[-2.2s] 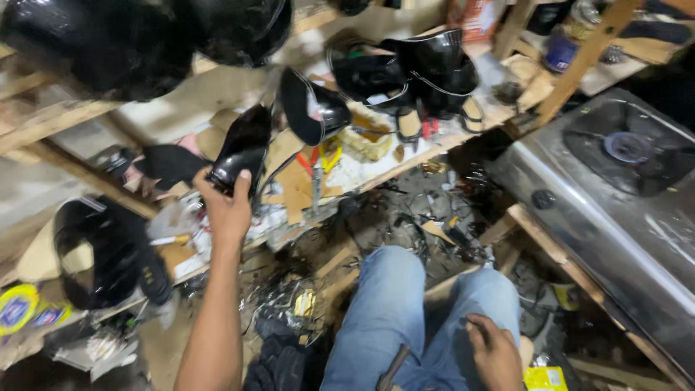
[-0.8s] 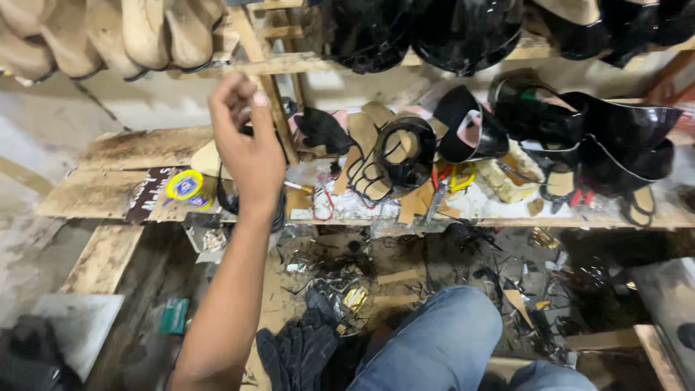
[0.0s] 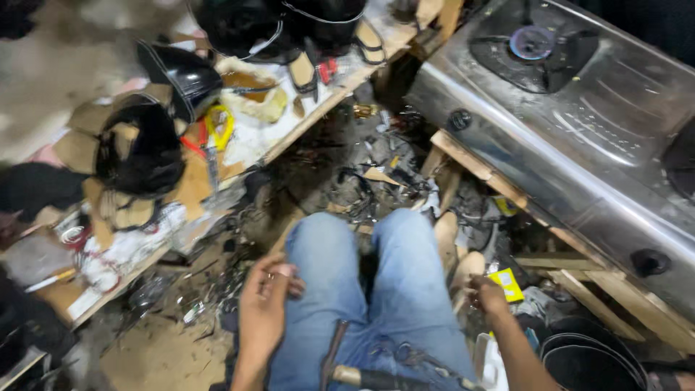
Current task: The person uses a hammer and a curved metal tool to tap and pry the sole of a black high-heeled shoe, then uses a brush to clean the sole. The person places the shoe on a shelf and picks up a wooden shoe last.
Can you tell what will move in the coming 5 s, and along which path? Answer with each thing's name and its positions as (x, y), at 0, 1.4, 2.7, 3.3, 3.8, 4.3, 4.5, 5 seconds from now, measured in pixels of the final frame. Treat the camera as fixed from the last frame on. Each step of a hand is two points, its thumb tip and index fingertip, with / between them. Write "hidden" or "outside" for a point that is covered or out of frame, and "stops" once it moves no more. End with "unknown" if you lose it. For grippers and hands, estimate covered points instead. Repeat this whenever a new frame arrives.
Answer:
wooden shoe last: (467, 279) (448, 271) (508, 151) outside (541, 58) (381, 226) (380, 224) (401, 289)
left hand: (283, 272)/(282, 258) (415, 252)/(445, 243) (342, 239)/(355, 225) (281, 285)/(281, 284) (315, 257)/(312, 245) (346, 207)/(389, 201) (377, 213)/(400, 222) (361, 304)/(364, 264)
right hand: (467, 264)/(458, 258) (476, 323)/(477, 269) (505, 187)/(518, 167) outside (551, 74)/(544, 63) (417, 277)/(410, 262) (443, 268)/(439, 251) (463, 257)/(446, 269)

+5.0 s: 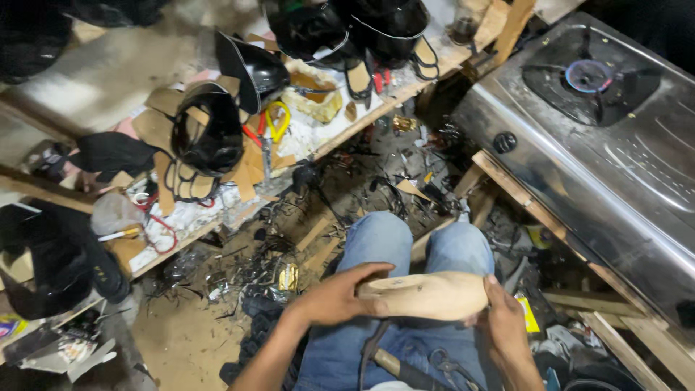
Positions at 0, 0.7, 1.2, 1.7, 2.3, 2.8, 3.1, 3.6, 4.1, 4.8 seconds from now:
wooden shoe last: (426, 296) (422, 279) (426, 281) (427, 278) (411, 273) stops
glossy black shoe upper: (206, 129) (206, 129) (208, 130) (180, 108) (219, 126) (217, 116) (216, 107) (322, 112) (360, 171) (596, 113)
left hand: (387, 302)/(394, 266) (372, 293)/(374, 250) (239, 174)/(192, 152) (189, 169)/(164, 163) (197, 170)/(192, 154) (219, 175)/(219, 165) (229, 156)/(223, 129) (231, 156)/(213, 128) (261, 164)/(267, 148) (264, 214)/(273, 204)
right hand: (491, 277)/(471, 286) (450, 316)/(470, 268) (467, 281)/(472, 258) (462, 264)/(468, 242) (204, 187)/(200, 119) (220, 152)/(239, 116) (235, 142)/(251, 111) (401, 114)/(378, 87) (433, 168)/(394, 162) (594, 159)/(638, 154)

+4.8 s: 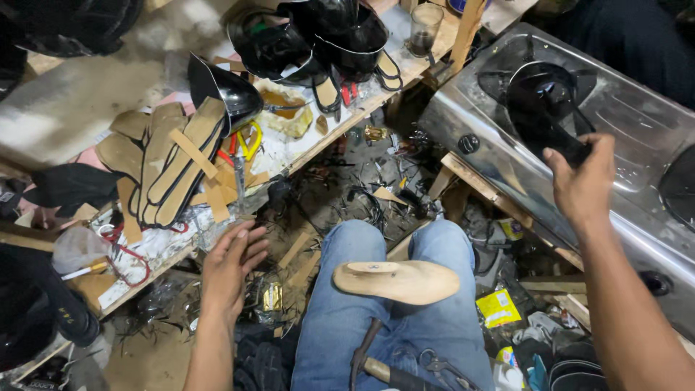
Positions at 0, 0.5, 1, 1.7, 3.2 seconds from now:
wooden shoe last: (396, 281) (396, 281) (396, 281) (396, 281) (404, 295)
glossy black shoe upper: (545, 111) (548, 97) (506, 98) (415, 243) (422, 296)
left hand: (242, 234)/(250, 223) (215, 283)/(222, 274) (272, 253)/(277, 238) (340, 221)/(363, 206) (372, 310)/(349, 276)
right hand: (549, 153)/(586, 146) (552, 131)/(587, 119) (499, 154)/(528, 138) (456, 196)/(436, 198) (475, 285)/(463, 279)

